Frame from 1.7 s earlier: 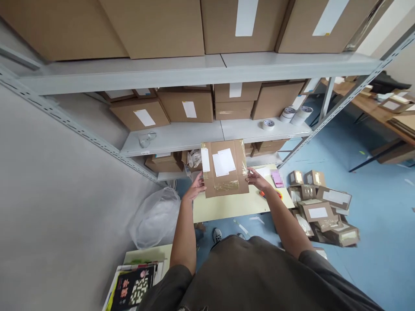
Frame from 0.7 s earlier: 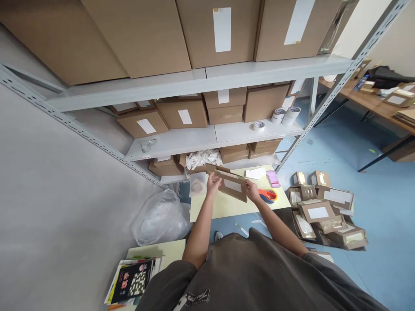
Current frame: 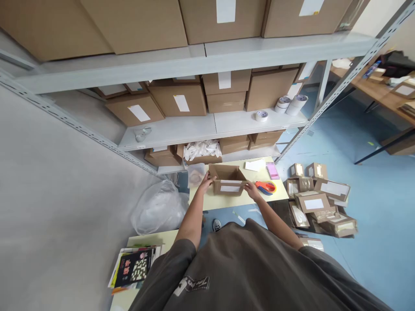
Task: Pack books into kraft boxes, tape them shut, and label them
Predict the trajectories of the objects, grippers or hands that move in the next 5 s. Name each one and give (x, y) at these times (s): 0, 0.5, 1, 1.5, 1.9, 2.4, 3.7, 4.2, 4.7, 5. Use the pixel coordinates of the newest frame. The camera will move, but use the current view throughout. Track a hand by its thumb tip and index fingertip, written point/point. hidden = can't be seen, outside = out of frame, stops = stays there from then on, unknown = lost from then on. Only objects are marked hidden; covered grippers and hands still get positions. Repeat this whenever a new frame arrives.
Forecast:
small kraft box with white labels: (228, 180) (224, 180) (222, 183) (226, 189) (227, 188) (226, 185) (230, 182) (229, 184) stops
orange and blue tape dispenser: (265, 187) (265, 187) (265, 187) (265, 187) (265, 187) (265, 187) (265, 184) (240, 175) (230, 181) (231, 182)
left hand: (217, 177)/(212, 169) (216, 184)/(210, 172) (212, 182)/(211, 175) (216, 183)/(216, 181) (219, 182)/(217, 183) (219, 185)/(216, 178) (219, 178)/(212, 173) (222, 179)/(215, 175) (220, 177)/(216, 175) (223, 174)/(225, 181)
right hand: (243, 187)/(241, 180) (237, 190)/(236, 178) (235, 185)/(235, 181) (236, 185)/(241, 186) (238, 185)/(242, 183) (237, 185)/(241, 179) (261, 189)/(262, 185) (242, 179)/(242, 173) (229, 186)/(232, 183) (231, 187)/(233, 183)

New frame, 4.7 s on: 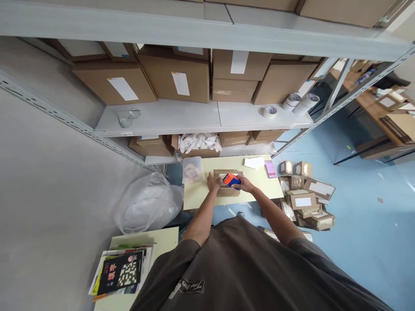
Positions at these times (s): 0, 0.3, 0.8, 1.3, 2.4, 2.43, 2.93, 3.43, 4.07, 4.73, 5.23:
orange and blue tape dispenser: (232, 181) (233, 181) (235, 179) (234, 178) (228, 177) (228, 177) (242, 176) (259, 179) (264, 183) stops
left hand: (220, 174)/(215, 172) (224, 172)/(225, 179) (218, 172)/(216, 169) (213, 175)/(212, 174) (217, 178)/(218, 180) (217, 178)/(218, 180) (218, 178)/(220, 179) (218, 177)/(219, 179) (217, 177)/(219, 180) (216, 173)/(213, 172) (222, 186)/(217, 177)
right hand: (231, 186)/(233, 182) (233, 187)/(234, 182) (234, 184)/(236, 182) (231, 178)/(238, 179) (223, 178)/(232, 176) (223, 178)/(232, 175) (239, 178)/(247, 176) (254, 180)/(261, 177) (259, 184)/(260, 184) (245, 173)/(245, 173) (242, 184)/(241, 179)

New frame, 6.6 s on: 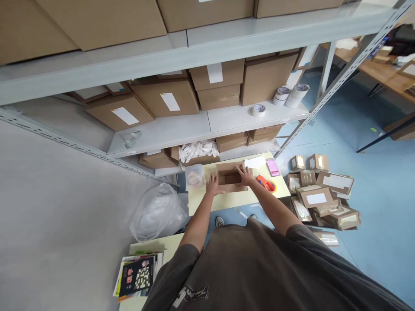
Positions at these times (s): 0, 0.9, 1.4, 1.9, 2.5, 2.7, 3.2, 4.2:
book in translucent white wrap: (195, 177) (195, 177) (192, 177) (183, 180) (221, 168) (236, 166) (230, 171) (228, 181)
left hand: (225, 193)/(218, 176) (217, 186)/(207, 177) (190, 184)/(190, 183) (182, 188)/(181, 184) (215, 178)/(214, 171) (229, 174)/(230, 168) (228, 176)/(230, 172) (224, 187)/(222, 174)
right hand: (237, 187)/(237, 166) (215, 178)/(216, 168) (195, 184)/(195, 178) (189, 179)/(193, 173) (229, 169)/(227, 164) (245, 168)/(242, 164) (237, 172)/(236, 169) unknown

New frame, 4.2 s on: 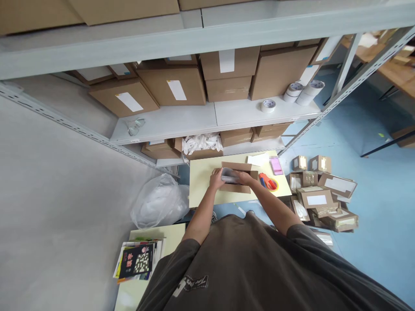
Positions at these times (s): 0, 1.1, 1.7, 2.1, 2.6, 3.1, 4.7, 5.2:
small kraft box with white labels: (236, 178) (236, 177) (236, 172) (236, 172) (237, 176) (229, 176) (229, 173) (227, 176)
orange and blue tape dispenser: (268, 181) (268, 181) (268, 181) (268, 181) (268, 181) (268, 181) (267, 180) (233, 173)
left hand: (226, 182)/(224, 169) (232, 193)/(228, 178) (231, 183)/(229, 178) (229, 178)/(225, 169) (230, 178)/(230, 164) (222, 176)/(220, 171) (220, 173)/(215, 169) (222, 173)/(217, 168)

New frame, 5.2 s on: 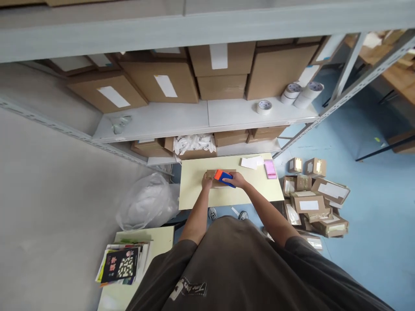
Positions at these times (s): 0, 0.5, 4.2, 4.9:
orange and blue tape dispenser: (224, 178) (225, 180) (252, 179) (214, 172)
left hand: (214, 176)/(210, 171) (215, 174)/(216, 176) (211, 174)/(211, 174) (198, 171)/(201, 174)
right hand: (224, 179)/(229, 179) (225, 182)/(231, 182) (248, 181)/(255, 180) (211, 175)/(221, 174)

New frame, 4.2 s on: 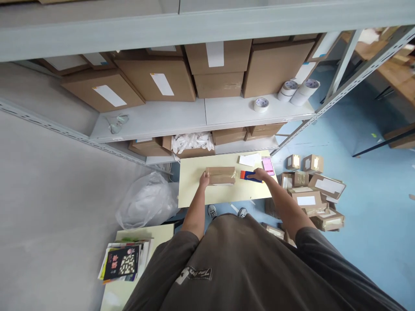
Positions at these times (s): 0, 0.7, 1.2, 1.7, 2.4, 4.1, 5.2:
small kraft box with white labels: (221, 175) (209, 174) (219, 178) (227, 176) (214, 180) (215, 177) (219, 175)
orange and blue tape dispenser: (250, 176) (214, 170) (220, 174) (255, 178) (212, 179) (214, 175) (255, 181)
left hand: (209, 171)/(210, 172) (197, 169)/(199, 172) (210, 169)/(212, 172) (219, 169)/(220, 173) (203, 174)/(203, 173) (206, 170)/(209, 169) (210, 169)/(211, 170)
right hand: (246, 178)/(253, 177) (209, 172)/(219, 172) (214, 174)/(225, 171) (251, 176)/(261, 180) (205, 179)/(217, 176) (209, 175)/(219, 171) (248, 181)/(250, 181)

